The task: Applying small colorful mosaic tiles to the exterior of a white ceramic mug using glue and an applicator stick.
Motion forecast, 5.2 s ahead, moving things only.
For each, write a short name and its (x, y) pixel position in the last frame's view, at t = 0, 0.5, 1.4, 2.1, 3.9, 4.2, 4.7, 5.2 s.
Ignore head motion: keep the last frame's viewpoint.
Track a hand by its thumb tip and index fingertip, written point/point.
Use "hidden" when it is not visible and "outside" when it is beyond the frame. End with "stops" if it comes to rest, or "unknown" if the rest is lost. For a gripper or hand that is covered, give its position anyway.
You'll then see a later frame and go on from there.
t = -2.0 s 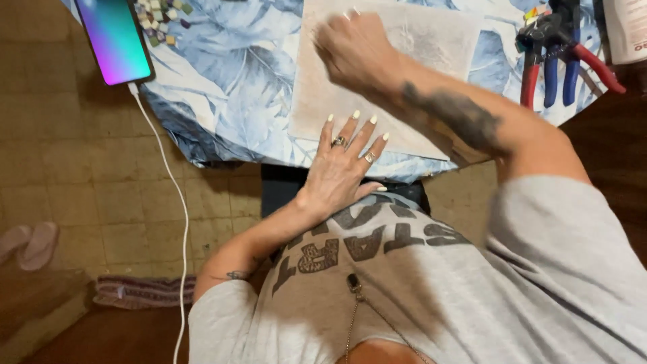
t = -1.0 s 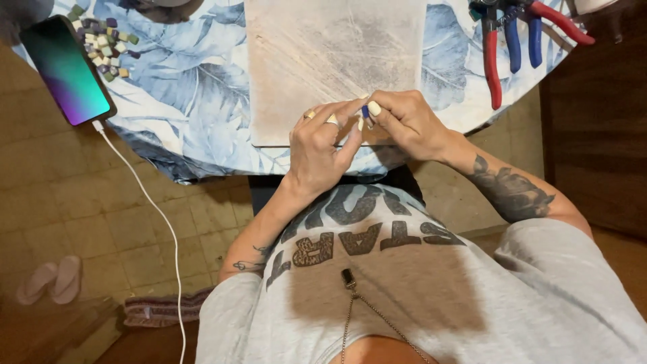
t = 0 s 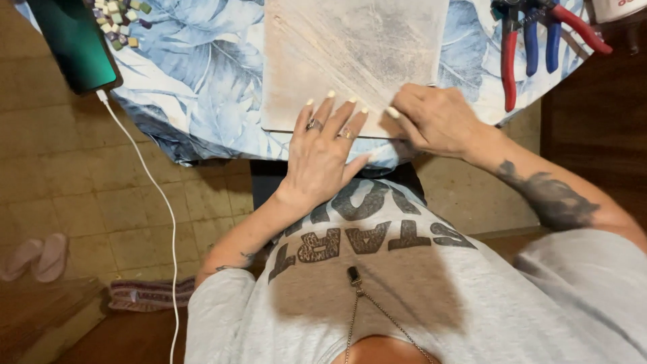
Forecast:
small dark blue mosaic tile: hidden hidden hidden (366, 99) hidden hidden (367, 113) hidden
left hand: (369, 154)/(364, 114) (358, 177)/(362, 123) (362, 178)/(361, 121) (357, 119)/(362, 94) (348, 181)/(344, 126) (352, 180)/(343, 128) (362, 129)/(364, 105) (349, 158)/(342, 117)
right hand: (395, 117)/(406, 118) (297, 30)/(311, 40) unknown

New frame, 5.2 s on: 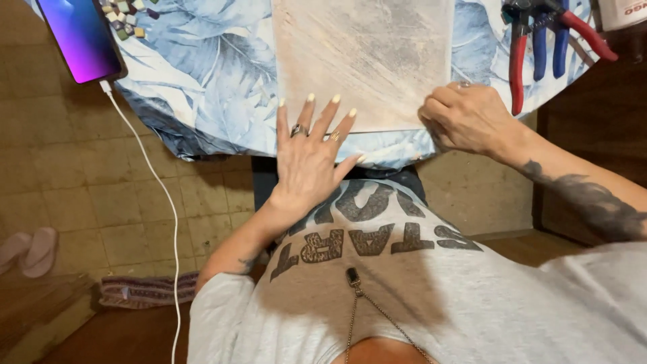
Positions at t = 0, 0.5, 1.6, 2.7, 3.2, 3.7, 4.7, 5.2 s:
left hand: (360, 155)/(355, 113) (352, 171)/(347, 117) (369, 118)/(370, 100) (356, 175)/(352, 119) (354, 174)/(354, 118) (370, 141)/(360, 103) (363, 170)/(356, 113) (362, 174)/(354, 113)
right hand: (422, 117)/(430, 114) (296, 39)/(315, 51) (372, 105)/(382, 116) (404, 125)/(420, 124) unknown

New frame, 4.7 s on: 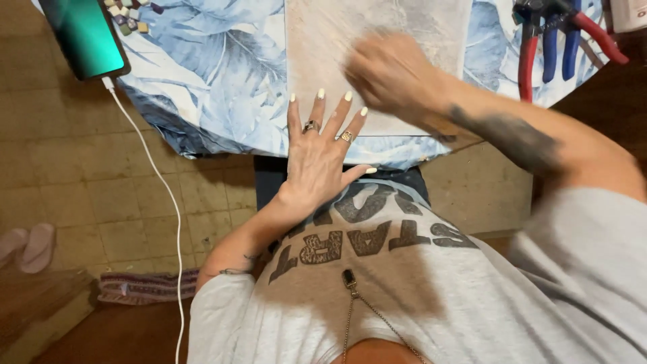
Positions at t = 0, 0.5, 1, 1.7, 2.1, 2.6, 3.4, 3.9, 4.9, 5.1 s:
small dark blue mosaic tile: hidden hidden hidden (395, 111) (389, 118) hidden hidden hidden (413, 83) (413, 79)
left hand: (372, 170)/(365, 112) (370, 174)/(364, 112) (372, 174)/(362, 112) (382, 130)/(375, 112) (384, 129)/(385, 114) (376, 169)/(365, 114) (381, 174)/(368, 111) (377, 174)/(367, 110) (409, 84)/(418, 72) (404, 93)/(412, 66)
right hand: (355, 65)/(364, 75) (429, 124)/(439, 127) (315, 35)/(330, 20) (402, 107)/(405, 120) (391, 114)/(397, 129) (366, 85)/(376, 94) (430, 112)/(456, 119) (306, 23)/(321, 37) (417, 78)/(403, 97) (421, 74)/(406, 97)

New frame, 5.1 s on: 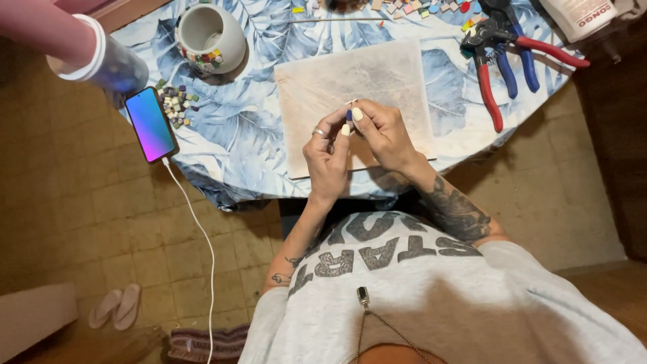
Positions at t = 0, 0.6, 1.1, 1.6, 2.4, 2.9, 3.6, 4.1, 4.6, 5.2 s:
small dark blue mosaic tile: (350, 115) (342, 126) (338, 124) (338, 124) (342, 126) (344, 128) (353, 124) (364, 103) (378, 107) (376, 115)
white glue bottle with red lettering: (580, 13) (580, 13) (580, 13) (580, 13) (580, 13) (580, 13) (580, 13) outside (562, 2) (514, 42)
left hand: (344, 126)/(348, 106) (349, 132)/(343, 114) (343, 130)/(337, 117) (341, 130)/(335, 117) (340, 132)/(342, 118) (341, 134)/(341, 119) (357, 132)/(355, 125) (360, 110)/(362, 98) (379, 110)/(372, 105) (377, 122)/(367, 120)
right hand: (353, 110)/(350, 129) (335, 114)/(342, 136) (340, 112)/(339, 139) (346, 121)/(333, 134) (346, 122)/(341, 139) (349, 129)/(346, 141) (372, 115)/(359, 117) (541, 8)/outside (556, 14)/outside (482, 90)/(542, 37)

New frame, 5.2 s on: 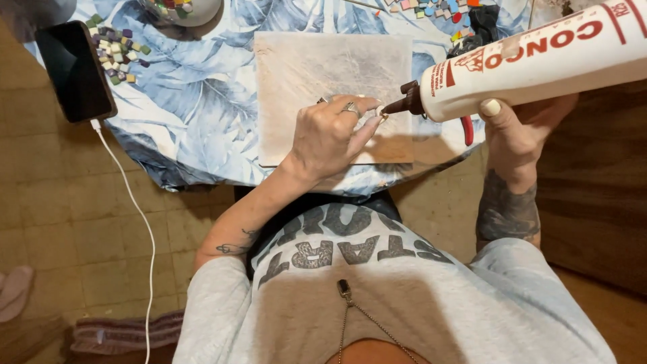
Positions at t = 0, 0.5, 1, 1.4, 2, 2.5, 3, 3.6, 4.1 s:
small dark blue mosaic tile: (380, 110) (382, 114) (381, 116) (382, 117) (383, 118) (383, 119) (385, 120) stops
white glue bottle with red lettering: (536, 63) (532, 65) (530, 71) (527, 74) (532, 77) (530, 80) (533, 81) (533, 84) (534, 87)
left hand: (381, 118)/(369, 113) (382, 120)/(373, 109) (382, 123)/(374, 113) (383, 123)/(375, 113) (384, 123)/(376, 117) (383, 125)/(375, 119) (385, 125)/(375, 122) (386, 126)/(365, 137) (387, 126)/(373, 129)
right hand: (487, 103)/(566, 64) (480, 108)/(574, 69) (477, 107)/(574, 76) (504, 106)/(548, 72) (528, 105)/(548, 64) (477, 108)/(576, 89) (508, 108)/(576, 79) (483, 113)/(579, 89) (486, 109)/(585, 91)

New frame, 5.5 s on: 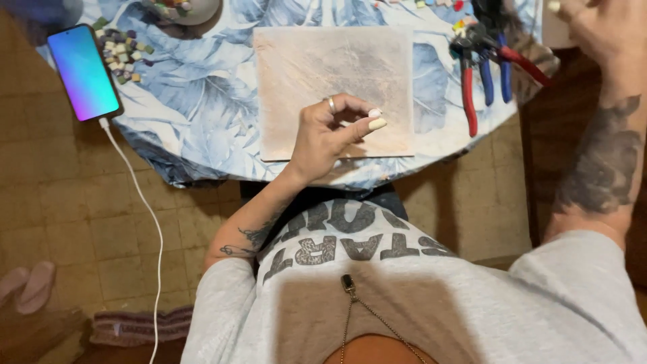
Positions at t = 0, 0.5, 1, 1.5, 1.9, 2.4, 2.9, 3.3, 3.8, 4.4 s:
small dark blue mosaic tile: (375, 113) (286, 42) (226, 10) (208, 4) outside outside stops
white glue bottle with red lettering: (557, 22) outside stops
left hand: (376, 122)/(374, 113) (279, 42)/(284, 52) (224, 14)/(242, 28) (205, 4)/(212, 23) (203, 17)/(214, 20) outside (127, 8)/outside (131, 10)/outside (131, 10)/outside (132, 9)/outside
right hand: (562, 9)/(583, 2) outside (224, 8)/outside (203, 3)/outside outside outside outside stops

